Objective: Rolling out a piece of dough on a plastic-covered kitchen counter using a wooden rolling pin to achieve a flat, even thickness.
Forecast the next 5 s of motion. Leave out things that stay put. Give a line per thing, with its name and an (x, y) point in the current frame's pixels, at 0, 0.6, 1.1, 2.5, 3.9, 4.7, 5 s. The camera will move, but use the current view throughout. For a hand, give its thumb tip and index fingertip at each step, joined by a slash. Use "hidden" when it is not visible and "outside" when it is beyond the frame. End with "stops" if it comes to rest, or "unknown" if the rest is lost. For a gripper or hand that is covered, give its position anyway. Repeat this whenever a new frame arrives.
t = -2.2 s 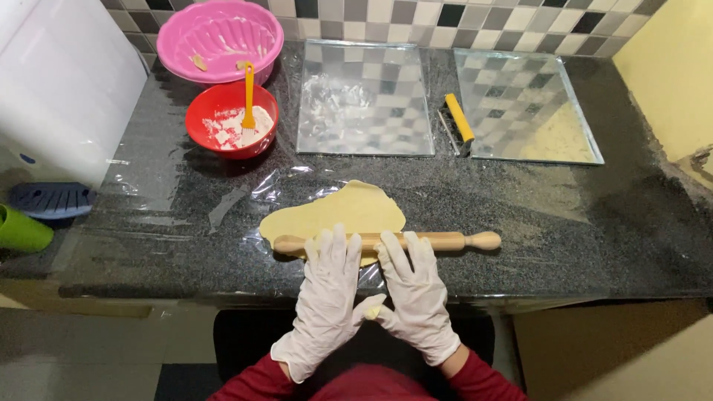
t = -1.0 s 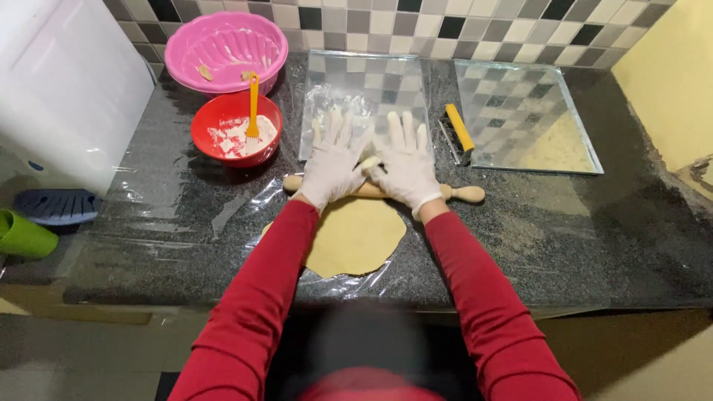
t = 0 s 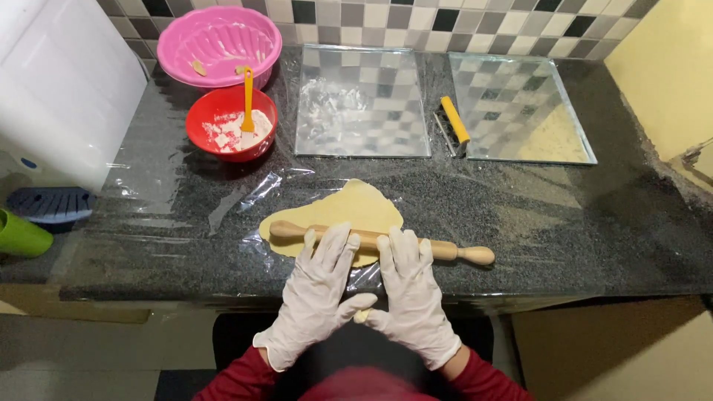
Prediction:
wooden rolling pin: (380, 243) (379, 193) (378, 190) (379, 229) (381, 253) (373, 194) (369, 181)
left hand: (376, 298)/(354, 237) (378, 179)/(366, 140) (382, 175)/(378, 142) (340, 238)/(320, 179) (337, 305)/(322, 229) (341, 166)/(325, 119) (328, 130)/(323, 99)
right hand: (351, 315)/(382, 240) (371, 181)/(365, 152) (370, 177)/(367, 142) (429, 243)/(448, 202) (432, 307)/(446, 239) (415, 161)/(427, 135) (413, 137)/(439, 107)

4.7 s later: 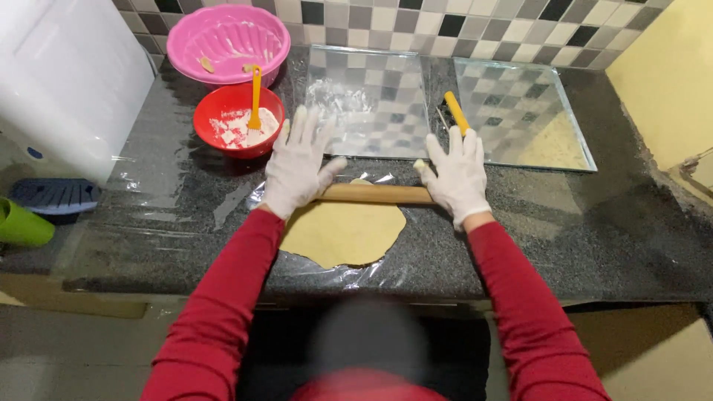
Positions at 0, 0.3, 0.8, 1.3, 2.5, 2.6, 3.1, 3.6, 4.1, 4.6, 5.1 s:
wooden rolling pin: (377, 194) (373, 181) (379, 209) (375, 251) (375, 192) (374, 196) (374, 231) (376, 250) (460, 203) (457, 203) (464, 209)
left hand: (347, 165)/(332, 119) (335, 130)/(330, 100) (347, 205)/(324, 155) (345, 302)/(309, 229) (344, 167)/(334, 134) (346, 180)/(336, 140) (337, 281)/(319, 199) (337, 294)/(317, 225) (287, 238)/(284, 221) (285, 219)/(289, 213) (373, 200)/(381, 170)
right hand: (419, 163)/(431, 137) (417, 139)/(443, 111) (420, 198)/(437, 169) (425, 305)/(447, 234) (417, 166)/(426, 137) (417, 175)/(425, 146) (423, 267)/(433, 204) (424, 272)/(431, 249) (507, 241)/(514, 229) (490, 225)/(498, 205) (388, 231)/(396, 215)

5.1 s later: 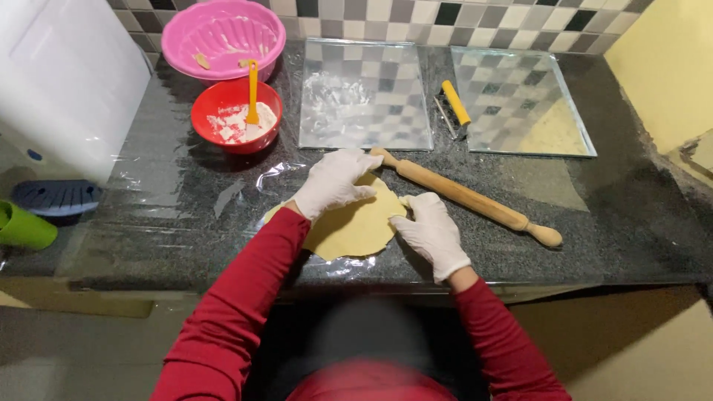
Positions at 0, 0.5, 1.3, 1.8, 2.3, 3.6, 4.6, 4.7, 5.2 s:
wooden rolling pin: (462, 196) (462, 196) (462, 196) (462, 196) (462, 196) (392, 234) (396, 193) (395, 193) (398, 220)
sheet of yellow dough: (348, 223) (350, 224) (340, 218) (332, 170) (383, 198) (389, 214) stops
left hand: (372, 191)/(379, 162) (383, 209)/(394, 187) (334, 173)/(332, 173) (303, 119)/(305, 118) (333, 192)/(330, 192) (354, 236)/(345, 189) (379, 152)/(376, 109) (380, 146)/(374, 107) (378, 209)/(369, 154)
right hand: (388, 222)/(396, 206) (383, 213)/(389, 204) (416, 181)/(354, 182) (333, 198)/(340, 177) (410, 179)/(417, 176) (386, 247)/(381, 212) (431, 143)/(450, 150) (438, 137)/(453, 144) (428, 189)/(438, 169)

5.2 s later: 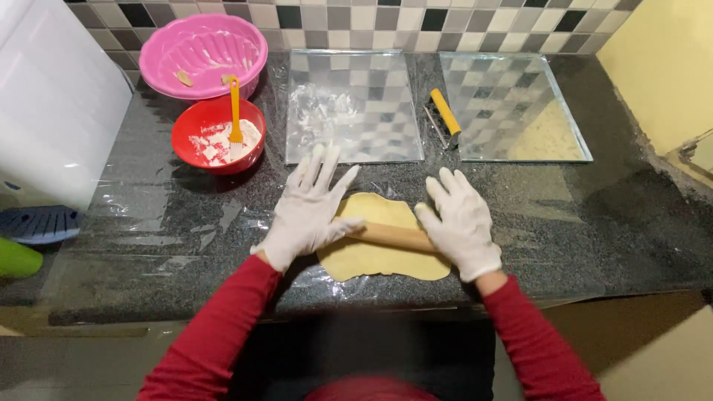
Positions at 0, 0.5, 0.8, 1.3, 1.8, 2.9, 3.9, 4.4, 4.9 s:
wooden rolling pin: (390, 235) (377, 281) (383, 271) (391, 220) (387, 196) (384, 276) (392, 199) (391, 207) (381, 262)
left hand: (366, 228)/(356, 171) (349, 320)/(314, 246) (356, 302)/(312, 222) (372, 199)/(355, 145) (369, 137)/(359, 107) (350, 309)/(314, 248) (365, 129)/(347, 109) (374, 169)/(356, 140) (363, 282)/(329, 219)
right hand: (418, 204)/(428, 183) (399, 305)/(428, 255) (393, 293)/(424, 234) (412, 177)/(434, 147) (441, 124)/(454, 114) (384, 325)/(414, 266) (421, 144)/(426, 142) (415, 167)/(426, 148) (369, 311)/(401, 241)

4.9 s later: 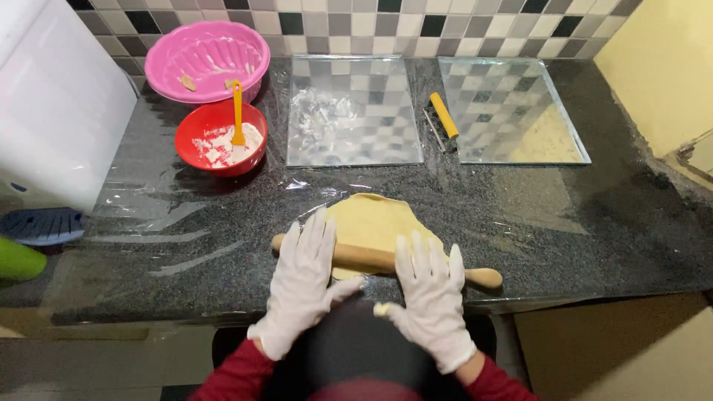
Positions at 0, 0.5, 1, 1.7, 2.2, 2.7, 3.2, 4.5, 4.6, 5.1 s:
wooden rolling pin: (382, 262) (380, 268) (390, 223) (392, 204) (383, 249) (374, 275) (390, 235) (397, 206) (395, 214) (380, 264)
left hand: (364, 282)/(331, 219) (368, 306)/(322, 241) (401, 211)/(374, 149) (396, 161)/(379, 125) (377, 295)/(366, 212) (381, 343)/(352, 258) (404, 261)/(381, 185) (412, 169)/(394, 136) (412, 186)/(395, 146) (393, 322)/(362, 239)
right hand: (370, 311)/(402, 241) (370, 343)/(394, 262) (394, 214)/(394, 178) (402, 168)/(411, 146) (379, 267)/(396, 217) (363, 328)/(379, 272) (392, 242)/(402, 191) (408, 162)/(421, 146) (407, 178)/(415, 149) (362, 297)/(398, 241)

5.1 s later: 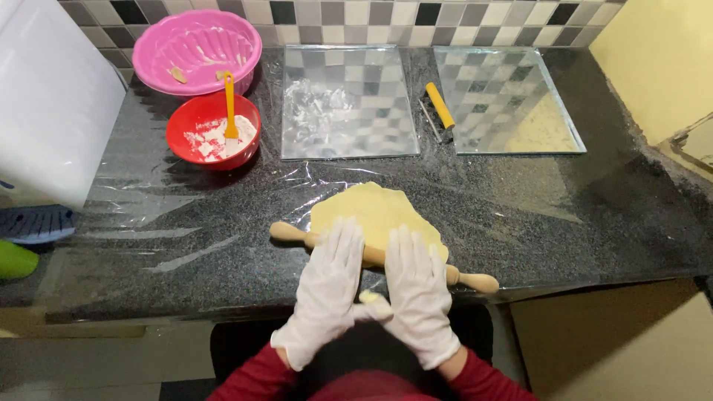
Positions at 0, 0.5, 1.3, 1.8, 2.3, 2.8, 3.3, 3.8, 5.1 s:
wooden rolling pin: (379, 257) (379, 260) (400, 202) (389, 230) (377, 270) (385, 235) (394, 201) (394, 210) (501, 195)
left hand: (392, 315)/(360, 233) (390, 307)/(358, 235) (415, 166)/(403, 139) (404, 248)/(373, 180) (390, 341)/(351, 259) (402, 280)/(370, 202) (414, 185)/(405, 139) (410, 201)/(398, 144) (330, 254)/(321, 215)
right hand: (361, 291)/(396, 234) (368, 292)/(394, 242) (416, 160)/(421, 157) (390, 236)/(401, 178) (357, 324)/(386, 259) (386, 255)/(394, 196) (399, 164)/(408, 135) (395, 174)/(413, 137) (499, 202)/(500, 180)

